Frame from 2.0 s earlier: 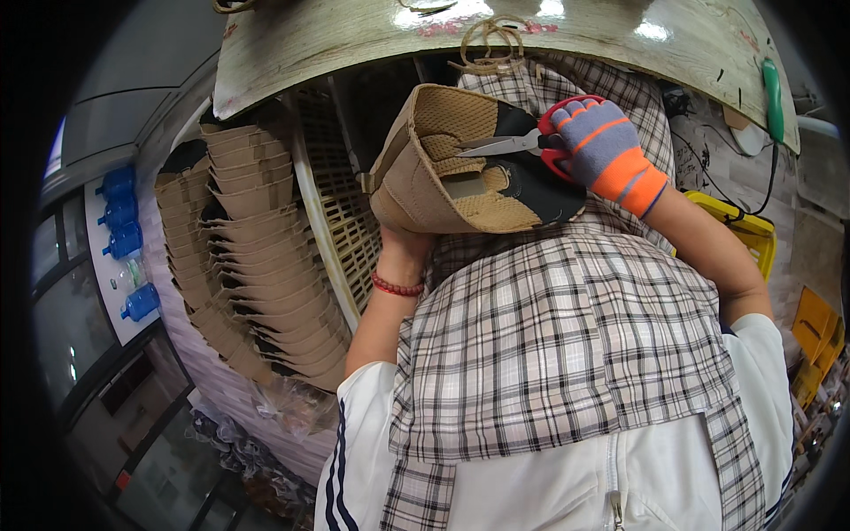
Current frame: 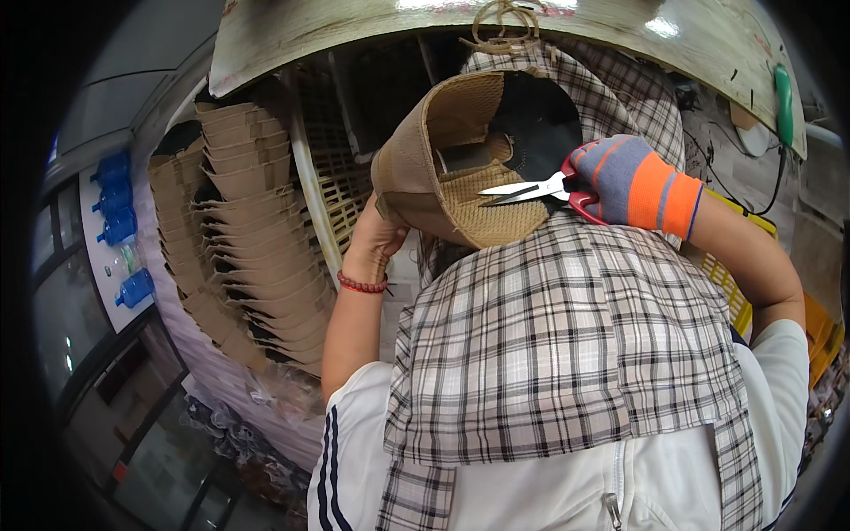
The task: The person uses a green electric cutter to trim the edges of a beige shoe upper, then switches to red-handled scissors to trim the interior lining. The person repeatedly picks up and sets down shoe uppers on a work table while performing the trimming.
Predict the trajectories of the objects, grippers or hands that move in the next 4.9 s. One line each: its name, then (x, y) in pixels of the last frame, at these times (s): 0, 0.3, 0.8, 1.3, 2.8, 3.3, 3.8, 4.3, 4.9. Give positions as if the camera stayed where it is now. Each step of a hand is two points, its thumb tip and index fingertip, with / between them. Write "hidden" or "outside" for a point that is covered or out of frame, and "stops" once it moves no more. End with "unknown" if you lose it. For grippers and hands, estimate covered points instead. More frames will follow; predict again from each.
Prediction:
red-handled scissors: (555, 186) (559, 180) (555, 167) (505, 166) (524, 164) (508, 168) (540, 162) (516, 133) (512, 133)
left hand: (424, 198)/(416, 169) (431, 197)/(419, 168) (431, 202)/(424, 187) (428, 204)/(426, 187) (438, 206)/(435, 186) (436, 206)/(430, 187) (405, 176)/(417, 161) (388, 130)/(387, 113) (387, 131)/(393, 120)
right hand: (580, 199)/(579, 174) (580, 189)/(581, 168) (575, 177)/(575, 157) (534, 169)/(527, 147) (547, 205)/(566, 159) (529, 201)/(550, 165) (549, 184)/(575, 178) (508, 137)/(565, 177) (489, 131)/(572, 177)

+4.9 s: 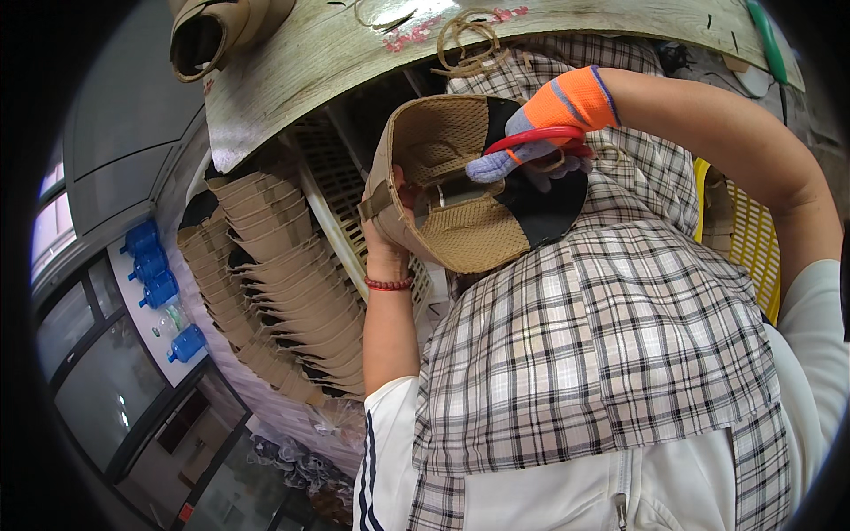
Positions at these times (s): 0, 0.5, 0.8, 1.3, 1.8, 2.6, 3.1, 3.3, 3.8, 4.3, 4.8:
red-handled scissors: (486, 159) (496, 162) (539, 177) (538, 156) (525, 153) (584, 116) (589, 111) (591, 108) (612, 101) (539, 120) (552, 119)
beige shoe upper: (467, 183) (472, 183) (476, 186) (481, 167) (478, 166) hidden hidden hidden hidden hidden hidden
beige shoe upper: hidden hidden hidden outside outside outside outside outside outside (464, 161) (464, 162)
left hand: (384, 175)/(388, 162) (387, 174)/(392, 161) (416, 154)/(418, 142) (421, 161)/(428, 143) (420, 159)/(426, 142) unknown
right hand: (460, 167)/(561, 183) (510, 180)/(556, 189) (534, 159)/(593, 216) (542, 148)/(584, 191) (534, 158)/(576, 183) (599, 132)/(575, 169) (610, 123)/(569, 164) (610, 120)/(567, 162) (620, 131)/(602, 130) (563, 126)/(556, 99) (573, 128)/(566, 102)

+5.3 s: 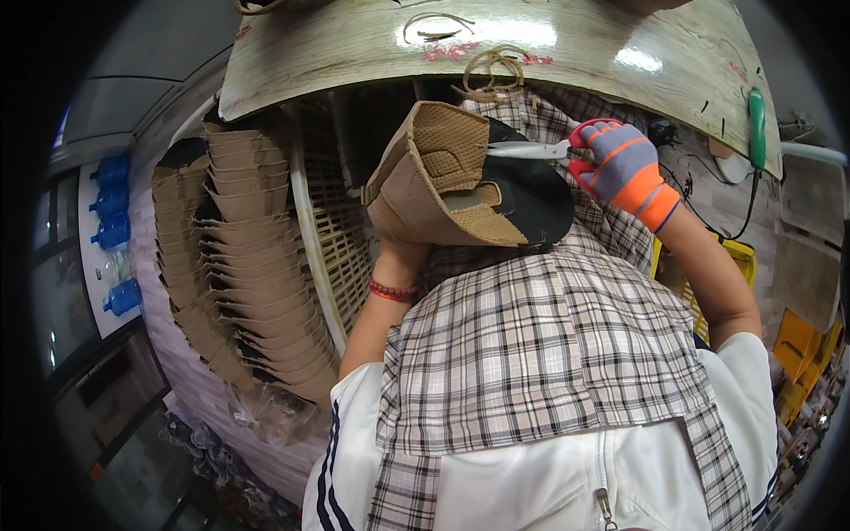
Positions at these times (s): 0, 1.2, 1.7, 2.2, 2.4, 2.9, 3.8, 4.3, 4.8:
red-handled scissors: (559, 151) (528, 221) (527, 207) (483, 210) (503, 199) (495, 208) (537, 193) (536, 204) (504, 181)
beige shoe upper: (462, 177) (454, 203) (452, 202) (446, 204) (452, 203) (448, 206) (456, 206) stops
left hand: (434, 178)/(422, 157) (418, 243)/(409, 219) (412, 245)/(415, 228) (415, 246)/(417, 231) (420, 247)/(423, 230) (423, 250)/(427, 228) (424, 250)/(430, 230) (412, 239)/(418, 220) (395, 175)/(401, 152)
right hand: (572, 165)/(575, 145) (549, 225)/(548, 204) (550, 217)/(545, 197) (511, 207)/(505, 190) (523, 202)/(524, 184) (512, 243)/(519, 194) (551, 229)/(561, 187) (549, 230)/(560, 200) (503, 179)/(556, 218)

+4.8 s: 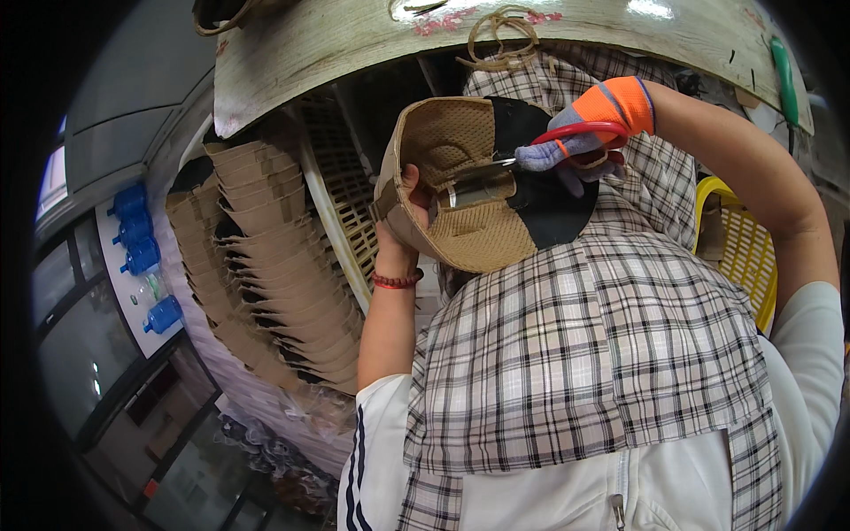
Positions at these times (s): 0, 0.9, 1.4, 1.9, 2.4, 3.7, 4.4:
red-handled scissors: (526, 155) (509, 161) (514, 177) (558, 169) (559, 164) (606, 137) (612, 127)
left hand: (408, 163)/(412, 137) (414, 165)/(423, 146) (413, 165)/(421, 139) (415, 157)/(429, 142) (425, 168)/(429, 150) unknown
right hand: (524, 156)/(588, 189) (514, 177)/(569, 192) (522, 191)/(565, 194) (573, 135)/(598, 221) (564, 183)/(595, 190) (635, 148)/(586, 192) (648, 147)/(593, 179)

